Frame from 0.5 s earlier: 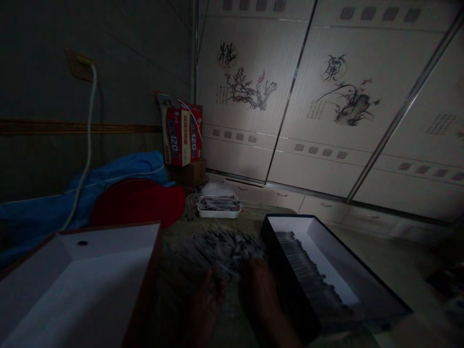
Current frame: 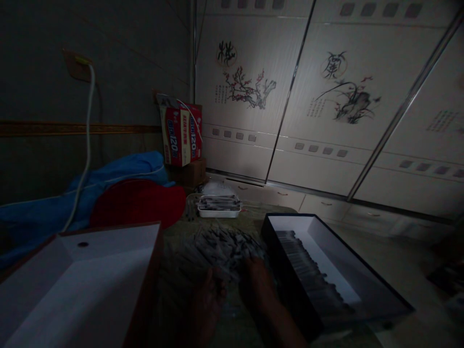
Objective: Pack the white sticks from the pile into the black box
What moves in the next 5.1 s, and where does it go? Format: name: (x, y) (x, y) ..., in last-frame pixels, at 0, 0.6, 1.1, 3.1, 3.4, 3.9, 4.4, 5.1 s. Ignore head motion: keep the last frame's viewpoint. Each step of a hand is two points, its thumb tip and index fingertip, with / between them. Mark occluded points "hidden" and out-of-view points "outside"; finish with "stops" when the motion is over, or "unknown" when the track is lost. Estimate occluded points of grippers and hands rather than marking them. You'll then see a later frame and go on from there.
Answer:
right hand: (251, 276)/(242, 272) (251, 292)/(246, 286) (255, 297)/(247, 293) (250, 296)/(242, 301) (251, 294)/(242, 296) (247, 296)/(239, 294) (248, 297)/(239, 298) (247, 296)/(240, 293)

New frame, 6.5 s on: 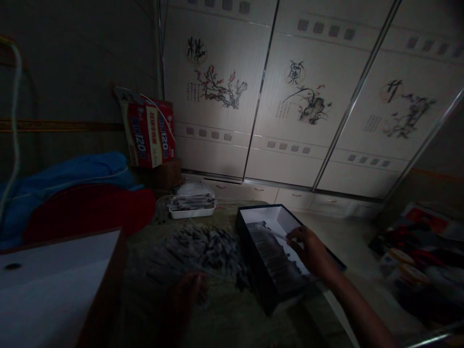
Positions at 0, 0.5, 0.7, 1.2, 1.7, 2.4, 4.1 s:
thin stick in clear sleeve: (281, 237) (280, 252) (280, 254) hidden hidden hidden hidden
left hand: (203, 274)/(205, 279) (199, 272)/(202, 278) (198, 271)/(202, 277) (194, 272)/(198, 276) (187, 272)/(191, 272) (185, 274)/(187, 272) (188, 267)/(187, 261)
right hand: (290, 240)/(285, 242) (289, 254)/(286, 259) (294, 255)/(288, 262) (289, 244)/(284, 245) (238, 308)/(232, 301) (284, 259)/(278, 259) unknown

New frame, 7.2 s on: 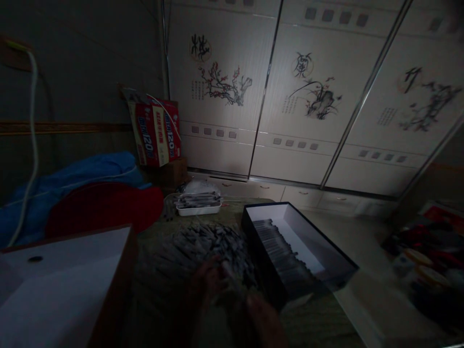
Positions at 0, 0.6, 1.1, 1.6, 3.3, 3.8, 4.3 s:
thin stick in clear sleeve: (232, 276) (285, 249) hidden hidden hidden hidden hidden
thin stick in clear sleeve: hidden hidden hidden hidden (232, 263) (225, 272) (217, 283)
left hand: (214, 264)/(219, 263) (206, 264)/(211, 268) (199, 263)/(205, 269) (189, 266)/(195, 270) (186, 264)/(192, 264) (185, 264)/(187, 264) (200, 267)/(203, 269)

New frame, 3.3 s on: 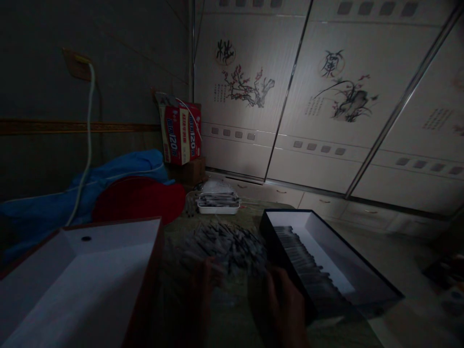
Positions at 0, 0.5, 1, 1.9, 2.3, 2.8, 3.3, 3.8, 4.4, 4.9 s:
thin stick in clear sleeve: (254, 266) (247, 274) (239, 284) (217, 263) (217, 264) (217, 263) (216, 263) (231, 271) stops
left hand: (211, 261)/(215, 261) (209, 260)/(210, 261) (224, 266)/(226, 268) (211, 266)/(210, 262) (210, 269)/(208, 263) (212, 267)/(210, 262) (211, 264)/(211, 259) (220, 264)/(221, 264) (230, 271)/(229, 271) (233, 269)/(231, 270)

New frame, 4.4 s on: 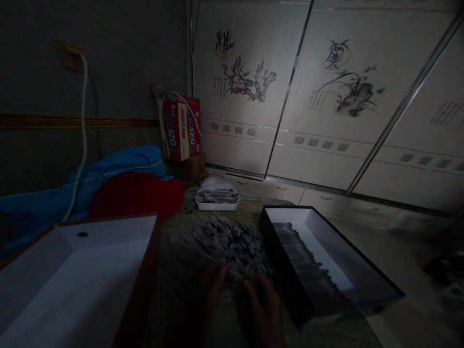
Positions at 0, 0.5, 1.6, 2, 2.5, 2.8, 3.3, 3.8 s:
thin stick in clear sleeve: (228, 271) (228, 270) (230, 272) (230, 273) (229, 271) (229, 271) (264, 259) (254, 260)
left hand: (227, 267)/(225, 268) (229, 266)/(227, 267) (228, 266)/(227, 267) (228, 265)/(229, 268) (227, 265)/(230, 269) (230, 270)/(232, 272) (237, 269)/(246, 265) (229, 256)/(230, 253)
right hand: (246, 283)/(241, 287) (247, 287)/(241, 283) (244, 295)/(243, 283) (243, 290)/(240, 283) (238, 299)/(239, 287) (243, 290)/(245, 276) (264, 275)/(261, 268) (256, 281)/(255, 268)

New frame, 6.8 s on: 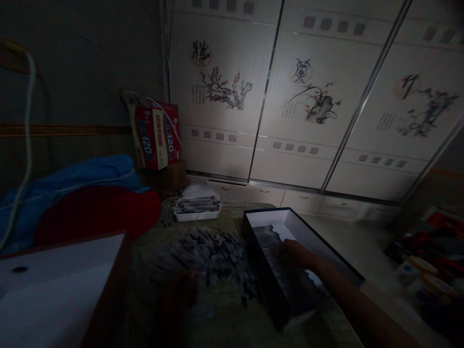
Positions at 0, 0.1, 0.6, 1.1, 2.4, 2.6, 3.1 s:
left hand: (195, 271)/(200, 277) (192, 270)/(198, 277) (179, 271)/(187, 274) (190, 274)/(197, 281) (187, 273)/(193, 287) (197, 274)/(201, 288) (191, 275)/(194, 287)
right hand: (277, 247)/(276, 241) (280, 243)/(279, 244) (226, 320)/(214, 312) (226, 318)/(220, 297) (217, 311)/(209, 302) (231, 289)/(223, 291) (231, 278)/(223, 276)

